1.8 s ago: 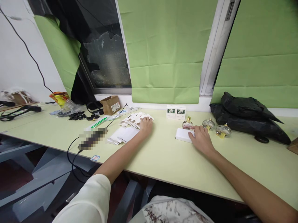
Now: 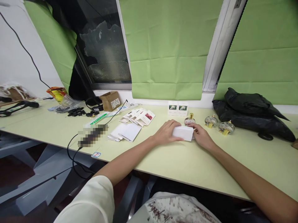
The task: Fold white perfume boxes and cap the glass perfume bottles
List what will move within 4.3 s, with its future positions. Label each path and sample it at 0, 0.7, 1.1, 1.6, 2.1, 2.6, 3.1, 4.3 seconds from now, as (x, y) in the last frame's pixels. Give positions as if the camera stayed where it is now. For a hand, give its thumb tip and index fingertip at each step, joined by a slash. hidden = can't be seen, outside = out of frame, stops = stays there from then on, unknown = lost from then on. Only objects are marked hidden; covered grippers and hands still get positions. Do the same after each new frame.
white cardboard box insert: (183, 133) (181, 144) (181, 144) (179, 142) (174, 132) (174, 130) (175, 134) (172, 122)
round glass perfume bottle: hidden (178, 131) (180, 129) (193, 130) (197, 127) (200, 128) stops
gold perfume bottle cap: hidden (187, 132) (188, 127) (196, 122) (200, 120) stops
left hand: (184, 140)/(182, 126) (182, 136)/(178, 139) (180, 142)/(178, 121) (178, 141)/(181, 133) (170, 122)/(171, 126) (170, 121)/(168, 116) (172, 121)/(173, 121) (173, 123)/(170, 120)
right hand: (191, 129)/(188, 127) (187, 133)/(187, 132) (188, 128)/(187, 126) (197, 123)/(193, 119) (202, 122)/(199, 117) (187, 131)/(184, 125) (184, 136)/(182, 136) (189, 129)/(186, 123)

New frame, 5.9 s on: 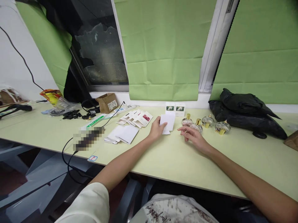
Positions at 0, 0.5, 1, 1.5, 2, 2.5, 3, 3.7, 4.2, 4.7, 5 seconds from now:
white cardboard box insert: (167, 123) (173, 124) (166, 120) (146, 131) (135, 134) (133, 132) stops
left hand: (167, 123)/(165, 120) (172, 126)/(170, 122) (165, 122)/(163, 119) (147, 130)/(144, 125) (133, 134)/(133, 125) (138, 141)/(141, 139) (139, 142)/(145, 134) (139, 142)/(144, 135) (164, 133)/(163, 132) (170, 130)/(168, 131) (169, 130)/(165, 134)
right hand: (183, 133)/(178, 129) (183, 133)/(179, 126) (182, 134)/(177, 135) (180, 135)/(177, 137) (180, 136)/(177, 137) (180, 136)/(177, 138) (180, 136)/(177, 138) (180, 136)/(177, 138) (180, 136)/(177, 138) (180, 136)/(178, 138) (181, 136)/(179, 139)

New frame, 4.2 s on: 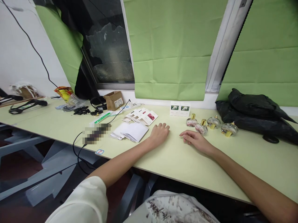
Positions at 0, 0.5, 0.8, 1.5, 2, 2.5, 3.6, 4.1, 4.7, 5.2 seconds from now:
round glass perfume bottle: (201, 129) (201, 129) (201, 129) (200, 129) (194, 130) (182, 135) (182, 137) (178, 132) (179, 134) (181, 136)
gold perfume bottle cap: (203, 122) (203, 122) (203, 122) (203, 122) (197, 124) (184, 130) (193, 122) (190, 130) (191, 130) hidden
left hand: (168, 131)/(167, 131) (174, 130)/(172, 130) (172, 129)/(169, 133) (175, 127)/(168, 130) (179, 130)/(174, 131) (189, 143)/(188, 132) (187, 142)/(183, 137) (184, 137)/(179, 134) (184, 137)/(177, 135) (188, 140)/(184, 138)
right hand: (184, 135)/(180, 137) (184, 136)/(181, 137) (185, 136)/(183, 138) (204, 122)/(207, 118) (195, 126)/(196, 123) (184, 134)/(182, 129) (192, 124)/(192, 121) (190, 131)/(190, 130) (188, 130)/(186, 126) (185, 131)/(185, 132)

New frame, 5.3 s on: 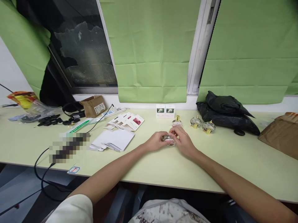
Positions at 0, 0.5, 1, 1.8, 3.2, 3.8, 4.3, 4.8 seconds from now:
left hand: (174, 142)/(172, 140) (175, 143)/(173, 139) (174, 143)/(173, 139) (174, 143)/(167, 142) (171, 138)/(164, 139) stops
right hand: (171, 133)/(171, 135) (171, 133)/(170, 134) (171, 132)/(170, 134) (182, 122)/(179, 122) (183, 133)/(181, 131) (183, 134)/(179, 132) (183, 130)/(179, 128) (184, 129)/(179, 128)

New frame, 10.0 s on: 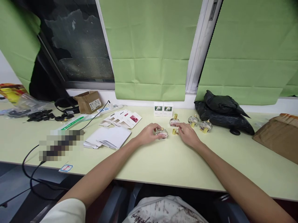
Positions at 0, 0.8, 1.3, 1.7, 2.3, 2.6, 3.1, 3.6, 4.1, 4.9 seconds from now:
left hand: (165, 136)/(162, 131) (158, 137)/(162, 132) (161, 138)/(161, 132) (159, 137)/(161, 131) (162, 137)/(160, 133) (165, 137)/(160, 134) (165, 138)/(160, 134) (165, 138)/(159, 134) (165, 139)/(159, 134) (169, 139)/(166, 136)
right hand: (180, 128)/(176, 127) (181, 126)/(177, 126) (180, 127)/(176, 126) (179, 128)/(176, 127) (179, 128)/(175, 127) (179, 128)/(174, 127) (178, 128)/(174, 127) (180, 126)/(176, 125) (179, 126)/(176, 126) (169, 132)/(169, 132)

